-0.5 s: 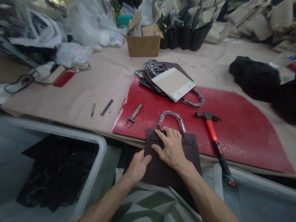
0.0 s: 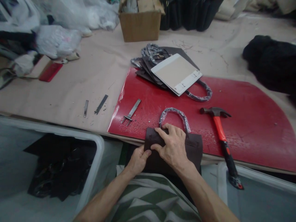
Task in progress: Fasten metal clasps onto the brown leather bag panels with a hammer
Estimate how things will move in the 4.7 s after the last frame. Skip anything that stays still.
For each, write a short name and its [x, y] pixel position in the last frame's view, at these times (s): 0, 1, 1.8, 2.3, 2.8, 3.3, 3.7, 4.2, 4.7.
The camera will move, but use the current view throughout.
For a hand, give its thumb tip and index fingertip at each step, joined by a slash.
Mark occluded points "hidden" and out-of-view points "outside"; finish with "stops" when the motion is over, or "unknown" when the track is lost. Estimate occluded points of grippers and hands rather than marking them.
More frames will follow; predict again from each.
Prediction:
brown leather bag panel with wrapped handle: [173, 153] [177, 147] [173, 156] [173, 155] [172, 155] [172, 155] [174, 155] stops
metal pronged punch tool: [132, 111] [132, 111] [135, 109] [133, 106] [135, 133] [132, 135] [139, 139] [138, 137] [141, 140]
left hand: [151, 151]/[154, 146] [150, 154]/[154, 154] [130, 109]/[127, 112] [138, 112]/[133, 114] [143, 137]/[140, 131] [142, 137]/[142, 134] [148, 142]/[149, 139] [147, 140]/[147, 137] [150, 141]/[151, 139]
right hand: [153, 145]/[156, 130] [155, 138]/[157, 126] [155, 142]/[157, 128] [152, 145]/[156, 128] stops

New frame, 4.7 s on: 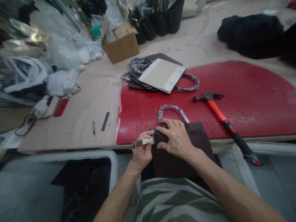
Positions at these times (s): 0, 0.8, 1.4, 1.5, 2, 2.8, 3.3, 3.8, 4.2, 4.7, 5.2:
claw hammer with orange and black handle: [226, 122] [226, 122] [226, 122] [226, 122] [226, 122] [249, 161] [218, 164] [232, 142] [225, 147] [225, 147] [219, 145]
metal pronged punch tool: [144, 142] [144, 143] [149, 136] [150, 135] [153, 136] [157, 133] [155, 136] [155, 133] [152, 131] [154, 137] [142, 127]
left hand: [151, 141]/[152, 138] [150, 142]/[150, 138] [154, 138]/[157, 135] [155, 138]/[157, 135] [156, 139]/[158, 136] [156, 139]/[160, 137] [155, 140]/[159, 138] [157, 140]/[161, 135] [155, 137]/[158, 132] [156, 137]/[158, 135] [149, 130]/[150, 127]
right hand: [157, 145]/[156, 128] [158, 144]/[157, 129] [158, 143]/[157, 128] [159, 143]/[157, 128] [205, 118]/[207, 110] [231, 167]/[239, 169] [224, 168]/[233, 170] [232, 154]/[227, 152] [216, 149]/[224, 156] [219, 148]/[225, 155] [212, 143]/[217, 151]

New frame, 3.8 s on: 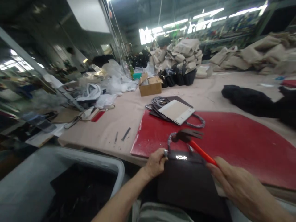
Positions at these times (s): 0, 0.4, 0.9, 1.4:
claw hammer with orange and black handle: [216, 164] [216, 173] [220, 177] [216, 176]
metal pronged punch tool: [165, 154] [163, 152] [164, 156] [156, 146]
left hand: [166, 160]/[169, 156] [164, 157]/[168, 154] [166, 156]/[168, 155] [161, 150]/[162, 148]
right hand: [213, 169]/[216, 175] [209, 172]/[217, 181] [215, 177]/[222, 186] [210, 172]/[216, 182]

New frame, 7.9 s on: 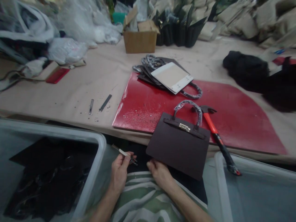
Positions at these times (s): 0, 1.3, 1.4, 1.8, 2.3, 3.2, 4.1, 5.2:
brown leather bag panel with wrapped handle: [179, 145] [181, 150] [180, 151] [178, 150] [178, 151] [177, 152] [177, 152] [179, 149]
metal pronged punch tool: [123, 153] [151, 157] [150, 156] [150, 155] [147, 126] [155, 122] [159, 121] [162, 124]
left hand: [129, 154]/[131, 153] [156, 163]/[159, 165] [156, 162]/[158, 165] [156, 161]/[156, 163] [154, 131]/[156, 129] [162, 126]/[163, 124] [165, 125]/[165, 124] [165, 126]/[168, 125]
right hand: [150, 166]/[148, 166] [170, 132]/[172, 123] [170, 132]/[172, 123] [170, 132]/[172, 123] [168, 134]/[172, 123] [167, 133]/[172, 122] [172, 133]/[171, 123] [176, 117]/[170, 107]

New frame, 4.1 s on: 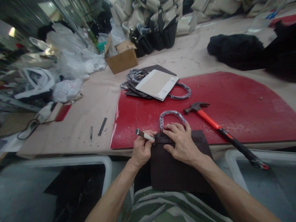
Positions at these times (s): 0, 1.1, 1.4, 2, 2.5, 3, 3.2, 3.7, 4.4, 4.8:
brown leather bag panel with wrapped handle: [180, 160] [181, 157] [180, 154] [184, 155] [184, 155] [184, 155] [184, 155] [184, 155] [184, 155] [182, 157]
claw hammer with orange and black handle: [220, 129] [220, 129] [220, 129] [221, 128] [220, 127] [228, 136] [243, 125] [293, 161] [228, 130] [232, 134]
metal pronged punch tool: [146, 136] [150, 138] [150, 135] [151, 137] [149, 136] [153, 133] [154, 132] [156, 130] [155, 133] [154, 133]
left hand: [152, 138]/[153, 137] [154, 140]/[156, 138] [154, 137]/[156, 135] [155, 138]/[156, 137] [154, 138]/[156, 136] [156, 137]/[158, 135] stops
right hand: [166, 143]/[162, 132] [166, 125]/[158, 116] [167, 123]/[159, 113] [217, 127]/[219, 122] [215, 126]/[217, 122] [214, 127]/[220, 134] [230, 114]/[236, 129] [228, 127]/[227, 137] [216, 124]/[220, 134] [199, 136]/[196, 124]

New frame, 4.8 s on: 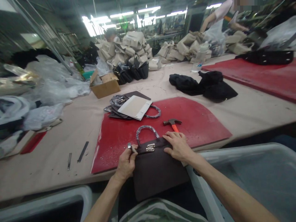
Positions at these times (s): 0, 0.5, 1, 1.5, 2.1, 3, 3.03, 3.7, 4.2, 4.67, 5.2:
brown leather bag panel with wrapped handle: [158, 166] [154, 167] [155, 167] [153, 168] [152, 167] [153, 168] [153, 168] [153, 172] stops
metal pronged punch tool: [132, 148] [124, 145] [156, 140] [153, 140] [155, 142] [157, 140] [157, 139] [156, 141] [155, 136] [156, 138] [160, 143]
left hand: [134, 152]/[137, 148] [130, 148]/[131, 145] [159, 143]/[161, 140] [158, 143]/[160, 141] [160, 144]/[162, 142] [161, 143]/[164, 142] [161, 143]/[164, 142] [160, 145]/[162, 143] [159, 141]/[162, 139] [160, 143]/[162, 141] [162, 146]/[165, 144]
right hand: [166, 145]/[164, 136] [162, 150]/[164, 139] [166, 153]/[166, 140] [166, 155]/[167, 140] [165, 154]/[166, 140] [166, 153]/[166, 140] [166, 153]/[166, 140] [170, 157]/[167, 154] [168, 157]/[164, 154] [168, 159]/[163, 157] [167, 160]/[163, 157]

